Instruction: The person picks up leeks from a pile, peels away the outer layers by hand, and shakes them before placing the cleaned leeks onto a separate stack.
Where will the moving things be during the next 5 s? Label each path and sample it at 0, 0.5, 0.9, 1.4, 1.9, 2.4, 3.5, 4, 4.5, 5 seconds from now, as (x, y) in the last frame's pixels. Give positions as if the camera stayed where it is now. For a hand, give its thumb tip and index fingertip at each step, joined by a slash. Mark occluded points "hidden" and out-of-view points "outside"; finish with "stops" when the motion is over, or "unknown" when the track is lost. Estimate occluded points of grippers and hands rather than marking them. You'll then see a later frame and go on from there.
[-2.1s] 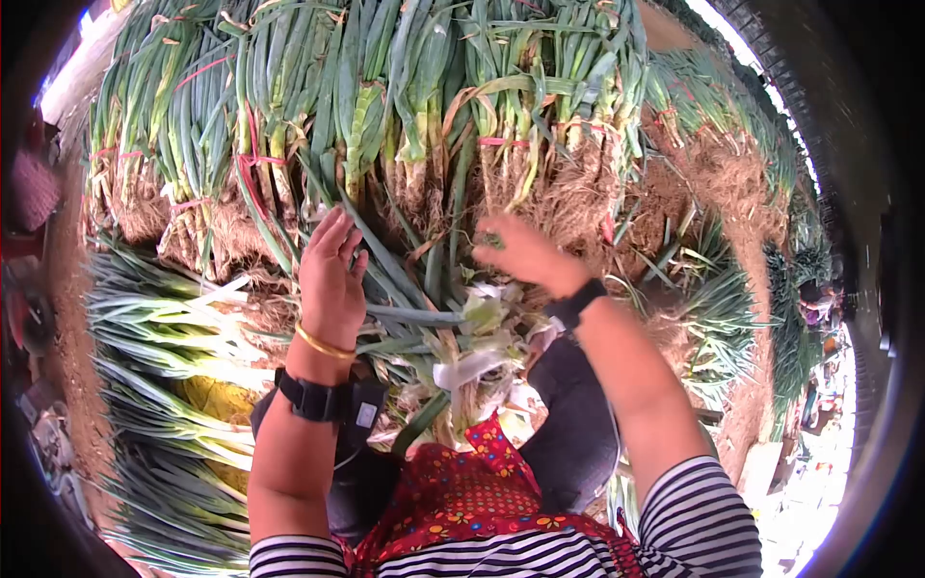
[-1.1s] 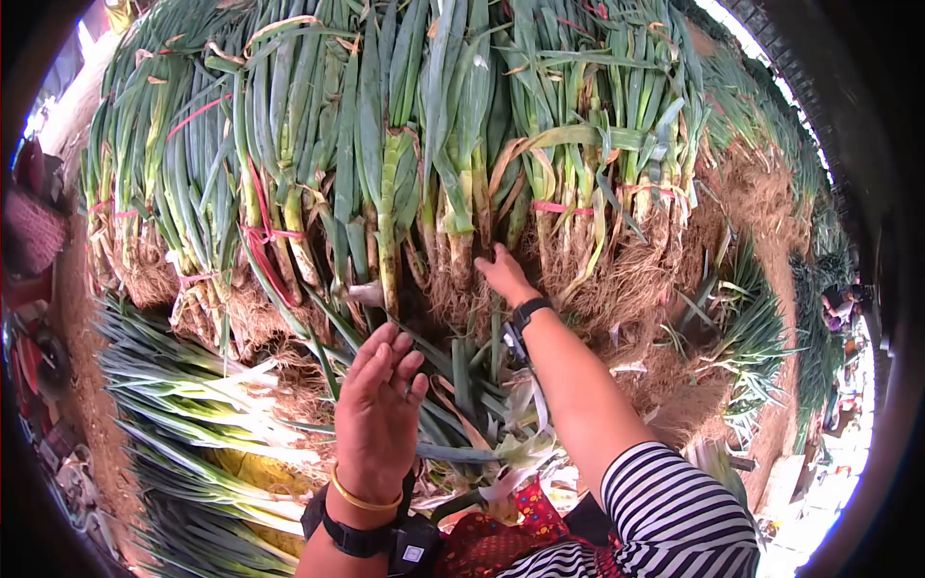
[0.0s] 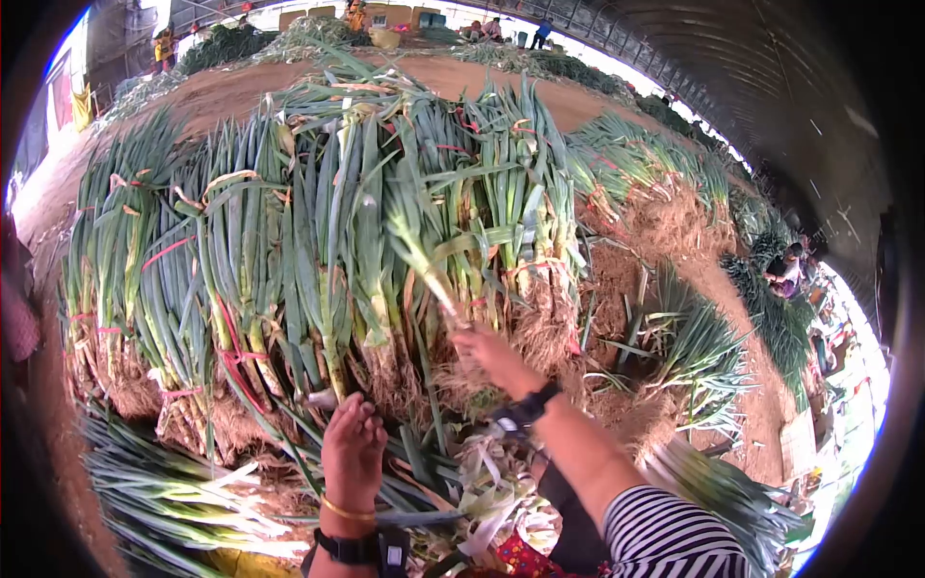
leek with a slender brownish stalk: (413, 249) (546, 516) (601, 476) (629, 468) (701, 402) (786, 336) hidden hidden hidden hidden
long leek with broad green leaves: (327, 311) (327, 311) (327, 311) (327, 311) (327, 311) (327, 311) (327, 311) (327, 311) (334, 341) (341, 411)
left hand: (351, 406)/(357, 397) (468, 447)/(483, 434) (600, 501)/(597, 467) (650, 512)/(651, 479) (738, 453)/(748, 409) (571, 448)/(553, 413) (316, 424)/(312, 408) (318, 420)/(315, 406) (282, 428)/(277, 409) (382, 463)/(358, 438)
right hand: (451, 336)/(453, 337) outside/(586, 577) outside/(605, 559) (617, 567)/(598, 567) (627, 556)/(611, 546) (755, 386)/(751, 377) (398, 395)/(401, 382) (340, 422)/(357, 410) (345, 427)/(347, 429) (451, 546)/(444, 515)

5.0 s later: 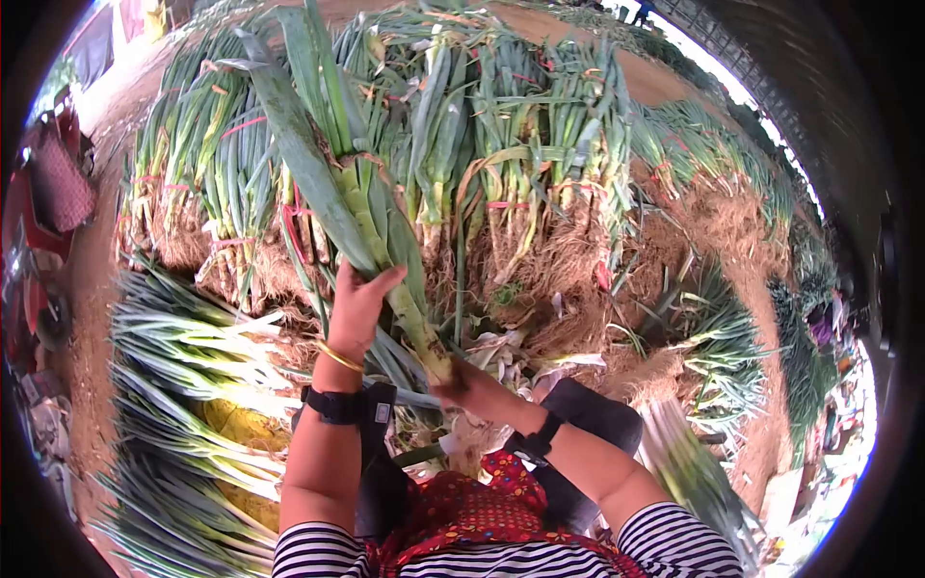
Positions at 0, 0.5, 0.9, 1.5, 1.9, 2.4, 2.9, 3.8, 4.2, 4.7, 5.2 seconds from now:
long leek with broad green leaves: (376, 253) (425, 266) (406, 266) (346, 260) (317, 280) (315, 271) (374, 267) (306, 269) (297, 266) (320, 275) (324, 278)
left hand: (397, 261)/(384, 242) (441, 312)/(429, 274) (442, 287)/(445, 269) (329, 226)/(345, 230) (313, 231)/(327, 238) (298, 237)/(322, 234) (371, 250)/(379, 235) (276, 227)/(300, 220) (254, 232)/(290, 205) (289, 233)/(311, 229) (283, 242)/(313, 214)
right hand: (431, 395)/(436, 367) (490, 295)/(496, 276) (449, 347)/(450, 329) (489, 390)/(484, 392) (505, 469)/(515, 459) (538, 404)/(551, 351) (396, 280)/(401, 282) (516, 355)/(518, 355) (504, 328)/(505, 306) (424, 355)/(429, 339) (439, 344)/(429, 363)

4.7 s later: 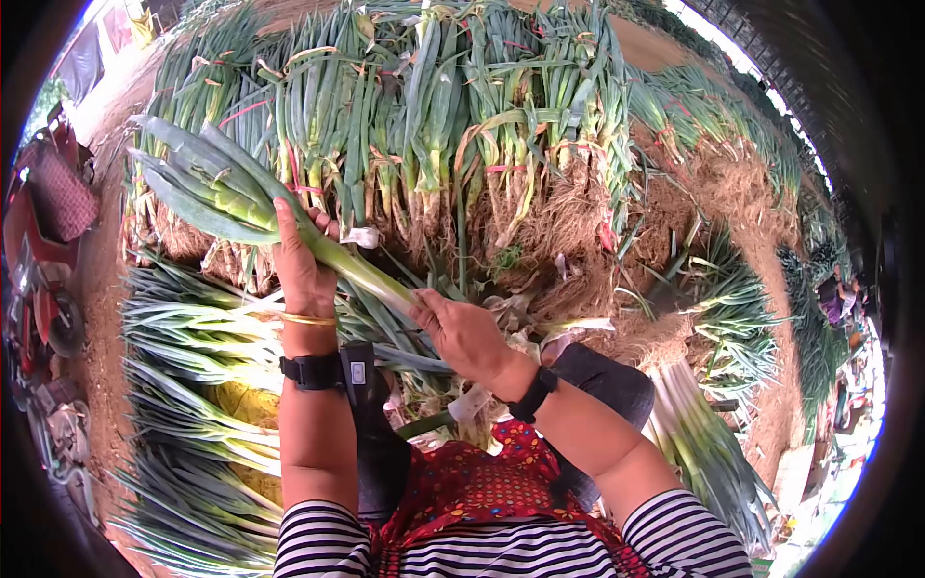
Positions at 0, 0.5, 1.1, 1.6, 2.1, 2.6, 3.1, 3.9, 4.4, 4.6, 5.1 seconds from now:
long leek with broad green leaves: (315, 243) (319, 245) (317, 247) (313, 256) (306, 233) (303, 240) (322, 242) (343, 225) (367, 223) (362, 228) (465, 190)
left hand: (279, 200)/(301, 196) (271, 206)/(300, 180) (241, 212)/(298, 181) (232, 211)/(283, 196) (266, 197)/(290, 195) (278, 204)/(285, 205) (285, 205)/(291, 211) (332, 201)/(330, 184) (367, 207)/(365, 185) (366, 210)/(361, 187) (493, 196)/(490, 179)
right hand: (417, 312)/(422, 297) (431, 300)/(424, 322) (496, 275)/(483, 280) (552, 323)/(552, 346) (505, 328)/(522, 282) (454, 307)/(454, 286) (529, 255)/(521, 260) (525, 239)/(536, 197) (490, 302)/(504, 290) (510, 349)/(515, 312) (691, 248)/(693, 207)

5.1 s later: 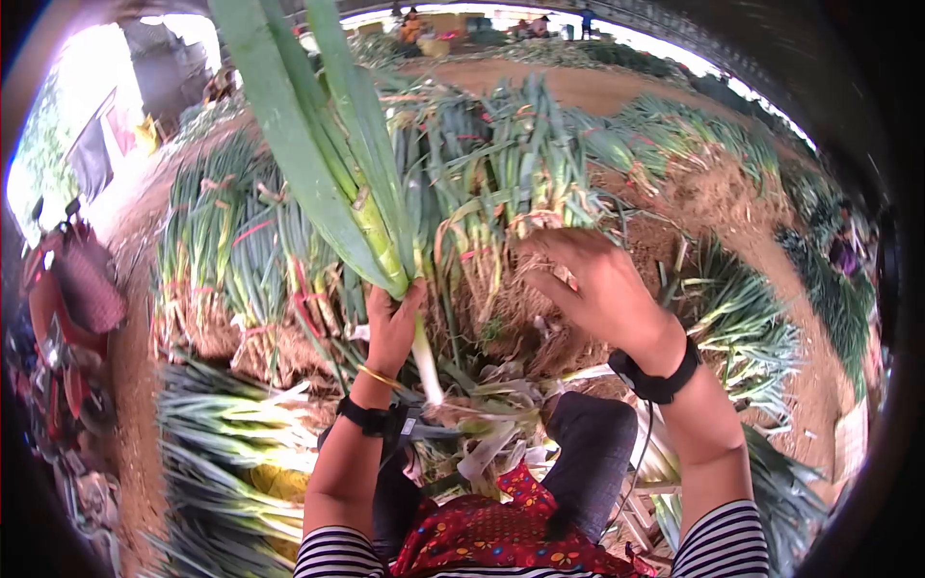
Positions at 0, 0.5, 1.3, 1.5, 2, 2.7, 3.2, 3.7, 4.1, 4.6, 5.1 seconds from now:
long leek with broad green leaves: (399, 282) (410, 266) (418, 320) (417, 326) (424, 331) (439, 284) (302, 264) (228, 354) (217, 388) (207, 410) (201, 427)
left hand: (418, 282)/(417, 270) (420, 283)/(407, 246) (423, 345)/(396, 303) (423, 347)/(410, 302) (426, 349)/(419, 307) (449, 299)/(436, 275) (280, 187)/(294, 192) (178, 306)/(194, 320) (167, 349)/(180, 357) (158, 394)/(171, 399) (165, 401)/(174, 409)
right hand: (539, 279)/(532, 248) (571, 205)/(566, 164) (514, 257)/(519, 226) (515, 262)/(519, 234) (519, 260)/(520, 235) (487, 268)/(494, 266) (433, 411)/(417, 382) (416, 420)/(403, 422) (394, 434)/(395, 442) (430, 428)/(416, 383) (409, 510)/(419, 509)

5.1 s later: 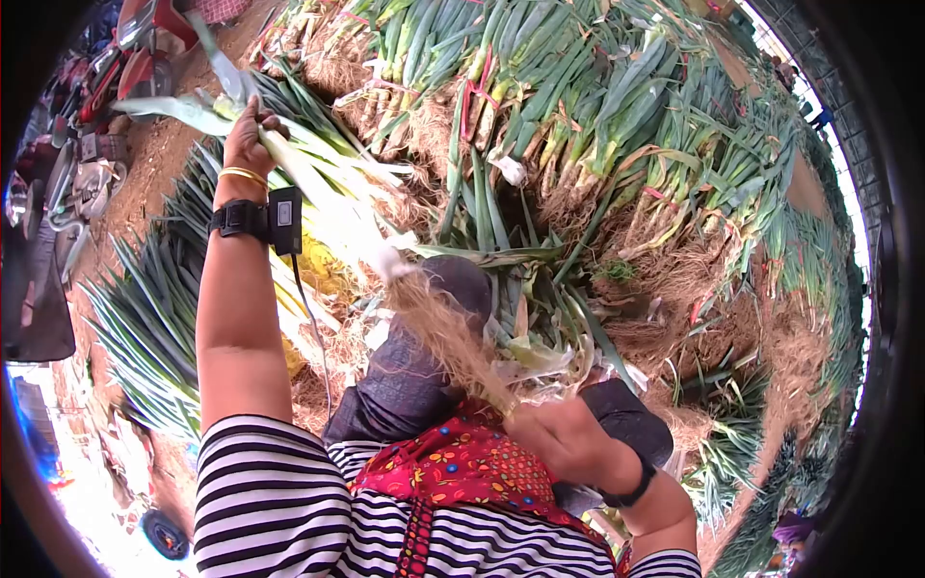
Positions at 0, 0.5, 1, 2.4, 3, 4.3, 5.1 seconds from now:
long leek with broad green leaves: (282, 152) (210, 247) hidden hidden hidden hidden hidden
thick leek with bushy roots: (600, 152) (600, 152) (600, 152) (607, 156) (674, 126) (561, 152) (554, 149)
left hand: (241, 97)/(246, 111) (214, 230)/(209, 239) (413, 116)/(421, 107) (583, 160)/(572, 165) (540, 120)/(544, 124) (563, 115)/(563, 124) (574, 110)/(568, 115)
right hand: (524, 446)/(521, 443) (593, 369)/(595, 388) (637, 292)/(648, 290) (587, 178)/(605, 183) (671, 185)/(645, 174) (636, 316)/(633, 317) (620, 371)/(648, 340)

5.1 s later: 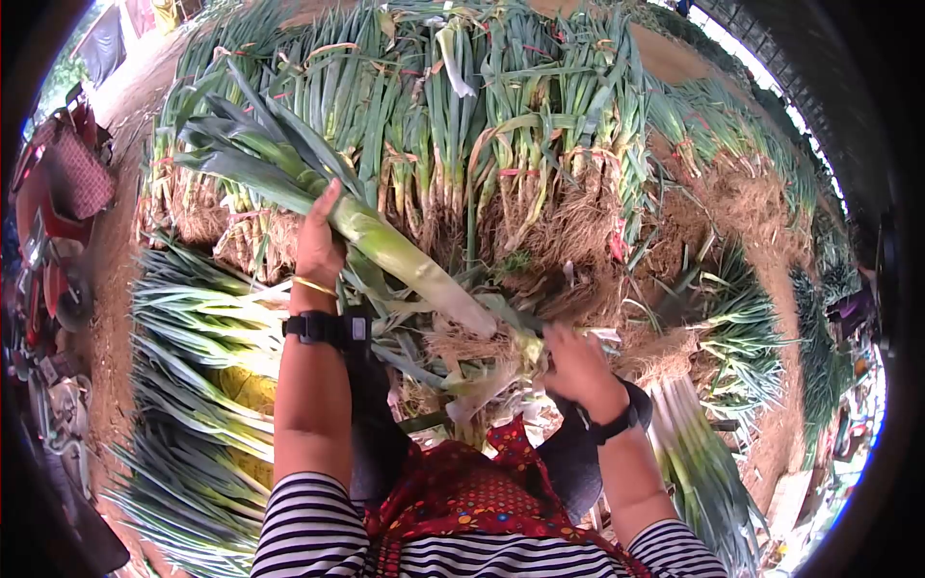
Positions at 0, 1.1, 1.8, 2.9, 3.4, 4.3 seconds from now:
thick leek with bushy roots: (351, 220) (458, 238) (453, 237) (460, 261) (441, 221) (391, 197)
left hand: (338, 181)/(345, 183) (388, 193)/(431, 177) (418, 199)/(448, 195) (428, 204)/(442, 194) (383, 184)/(426, 162) (373, 174)/(397, 181)
right hand: (531, 368)/(547, 323) (489, 242)/(486, 239) (493, 247)/(487, 233) (524, 169)/(521, 178) (480, 218)/(475, 207) (451, 317)/(483, 277)

